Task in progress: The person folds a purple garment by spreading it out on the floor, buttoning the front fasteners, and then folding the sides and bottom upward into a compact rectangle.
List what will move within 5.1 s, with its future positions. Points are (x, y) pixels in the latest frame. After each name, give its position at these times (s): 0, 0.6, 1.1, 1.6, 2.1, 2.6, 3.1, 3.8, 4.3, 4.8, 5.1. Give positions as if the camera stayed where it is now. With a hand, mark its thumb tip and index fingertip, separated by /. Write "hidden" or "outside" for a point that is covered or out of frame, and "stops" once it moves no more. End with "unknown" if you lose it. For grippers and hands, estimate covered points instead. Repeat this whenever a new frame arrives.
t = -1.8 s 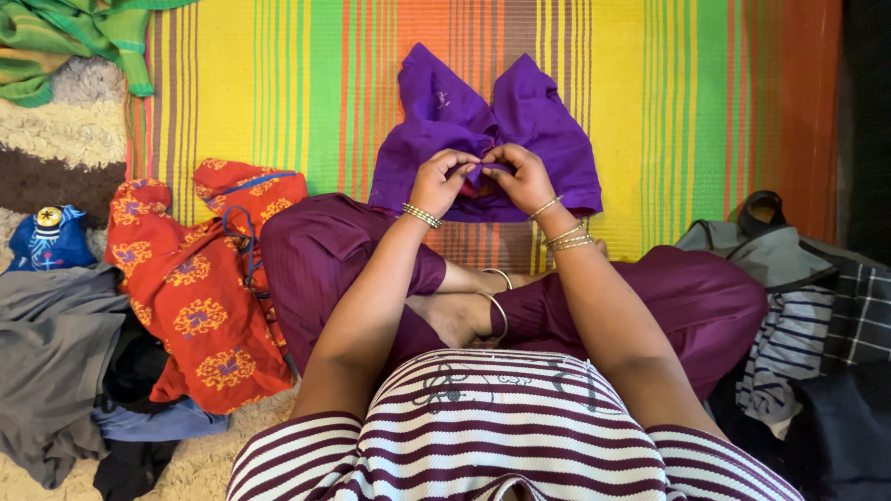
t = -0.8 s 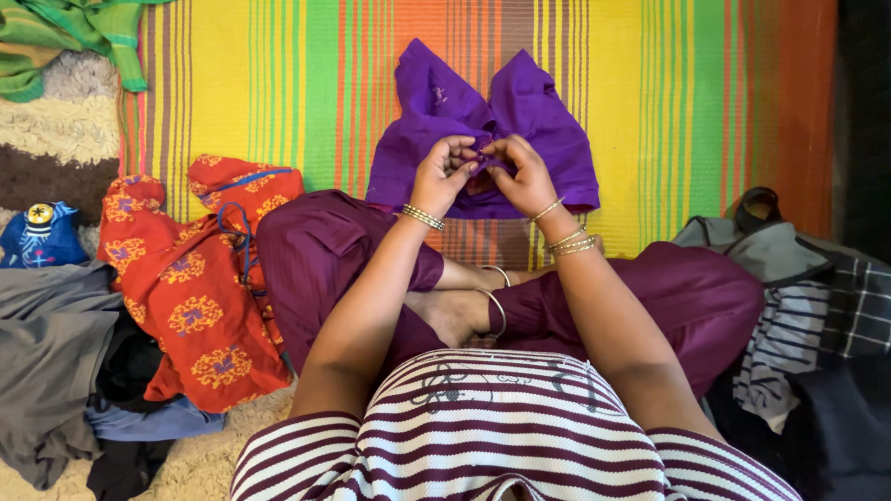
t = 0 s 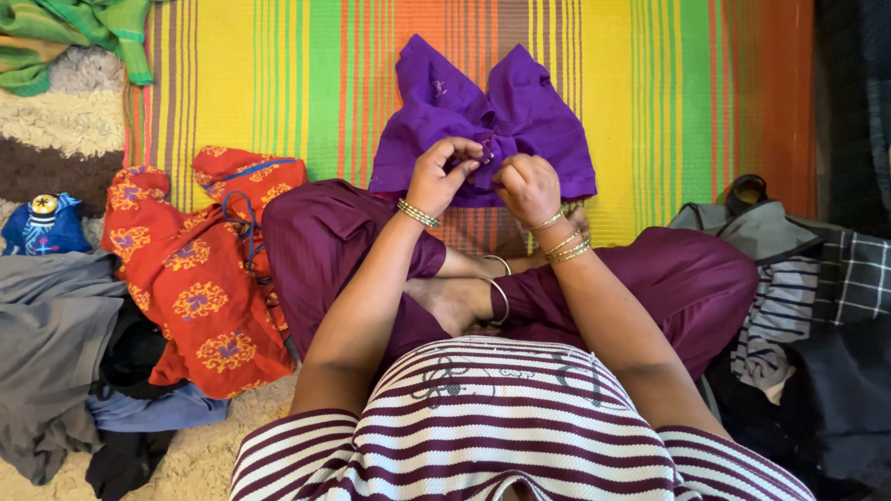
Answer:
purple blouse: (483, 134) (483, 133) (483, 134) (482, 131) (476, 130) (498, 75) (491, 100) (487, 91) (485, 97) (479, 142) (484, 158)
left hand: (475, 163)/(477, 150) (478, 172)/(478, 166) (470, 177)/(471, 175) (468, 181)/(466, 179) (441, 169)/(453, 132) (286, 45)/outside (308, 36)/(309, 44) (384, 151)/(372, 128) (378, 148)/(371, 138) (389, 209)/(381, 209) (366, 143)/(351, 153)
right hand: (499, 185)/(502, 180) (498, 186)/(507, 179) (496, 185)/(502, 174) (491, 192)/(499, 185) (552, 152)/(547, 138) (711, 56)/(717, 41) (699, 38)/(688, 36) (582, 150)/(600, 132) (602, 147)/(603, 148) (630, 151)/(630, 152) (629, 139)/(639, 132)

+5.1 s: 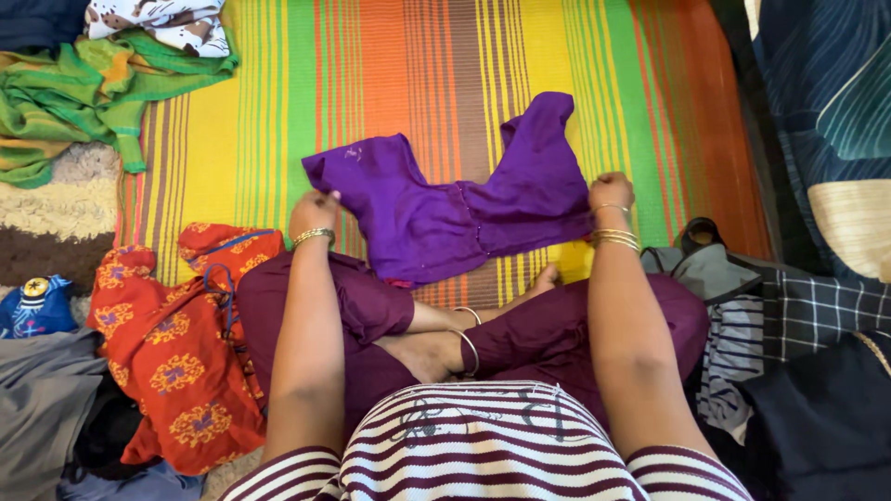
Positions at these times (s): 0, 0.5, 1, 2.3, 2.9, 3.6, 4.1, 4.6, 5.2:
purple blouse: (462, 209) (455, 229) (445, 122) (472, 135) (468, 134) (473, 143) (464, 148) (420, 161) (413, 164)
left hand: (348, 202)/(334, 211) (387, 169)/(369, 136) (335, 53)/(312, 38) (434, 213)/(441, 204) (525, 223)/(523, 213) (530, 201)/(523, 199) (508, 206)/(493, 171) (327, 181)/(321, 185) (379, 207)/(359, 194)
right hand: (594, 185)/(602, 178) (511, 143)/(506, 124) (576, 37)/(582, 33) (580, 182)/(604, 196) (599, 173)/(583, 178) (601, 206)/(609, 208) (603, 158)/(610, 152) (372, 208)/(368, 197) (409, 204)/(407, 191)

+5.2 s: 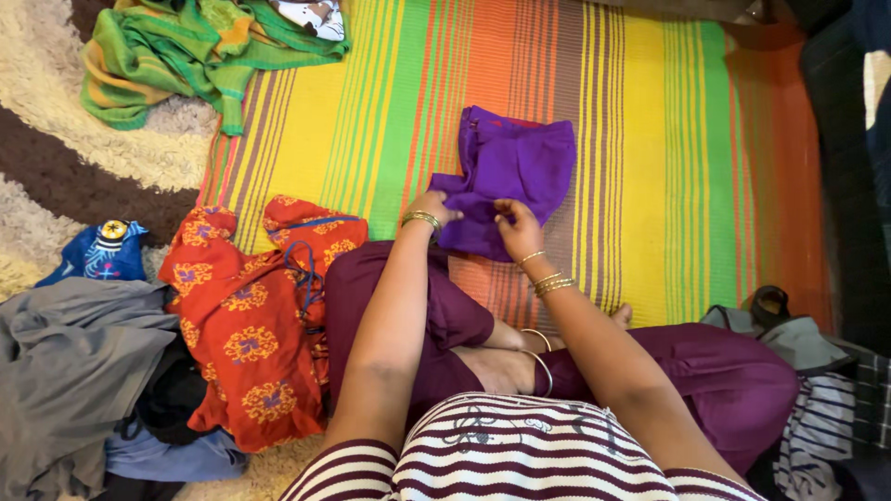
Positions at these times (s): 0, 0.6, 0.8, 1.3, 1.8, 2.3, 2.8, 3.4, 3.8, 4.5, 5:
purple blouse: (507, 178) (496, 193) (496, 191) (497, 189) (496, 115) (532, 198) (546, 215) (549, 202) (537, 199) (532, 205) (536, 223)
left hand: (464, 214)/(443, 200) (442, 213)/(422, 182) (444, 215)/(428, 189) (443, 206)/(431, 189) (428, 173)/(423, 164) (440, 237)/(430, 228) (452, 229)/(436, 209) (474, 194)/(473, 189) (479, 185)/(462, 175) (460, 182)/(447, 174) (525, 233)/(502, 193)
right hand: (497, 216)/(498, 202) (488, 135)/(502, 121) (487, 119)/(497, 118) (475, 115)/(479, 104) (612, 132)/(619, 125) (613, 246)/(612, 241) (610, 250)/(613, 246) (575, 225)/(580, 218) (558, 221)/(572, 204) (548, 219)/(567, 201) (534, 223)/(565, 193)

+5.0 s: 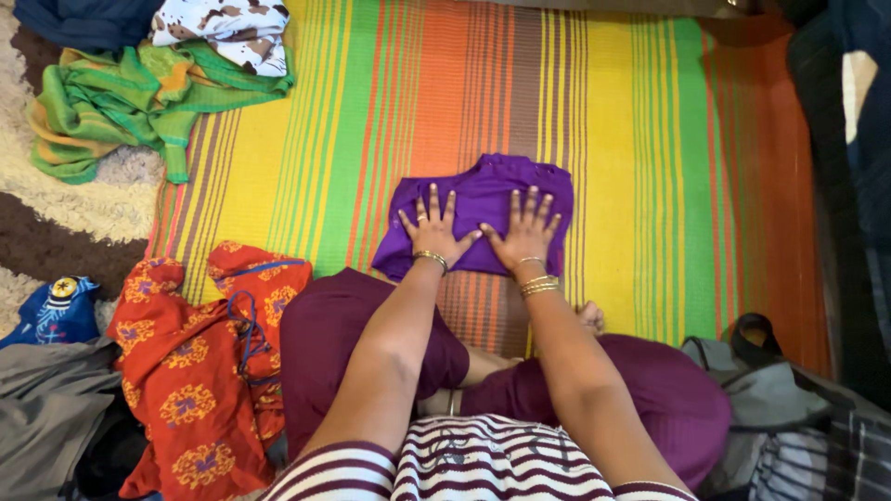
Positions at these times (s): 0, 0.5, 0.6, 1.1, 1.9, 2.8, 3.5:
purple blouse: (479, 216) (479, 216) (479, 216) (479, 216) (504, 233) (537, 219) (538, 204)
left hand: (478, 232)/(454, 192) (477, 234)/(451, 193) (467, 233)/(447, 194) (432, 237)/(392, 221) (432, 251)/(418, 247) (488, 250)/(488, 222) (533, 215)/(529, 181)
right hand: (487, 222)/(519, 190) (513, 205)/(550, 176) (520, 209)/(555, 181) (543, 254)/(572, 236) (522, 288)/(541, 250) (555, 235)/(583, 221) (488, 270)/(519, 230)

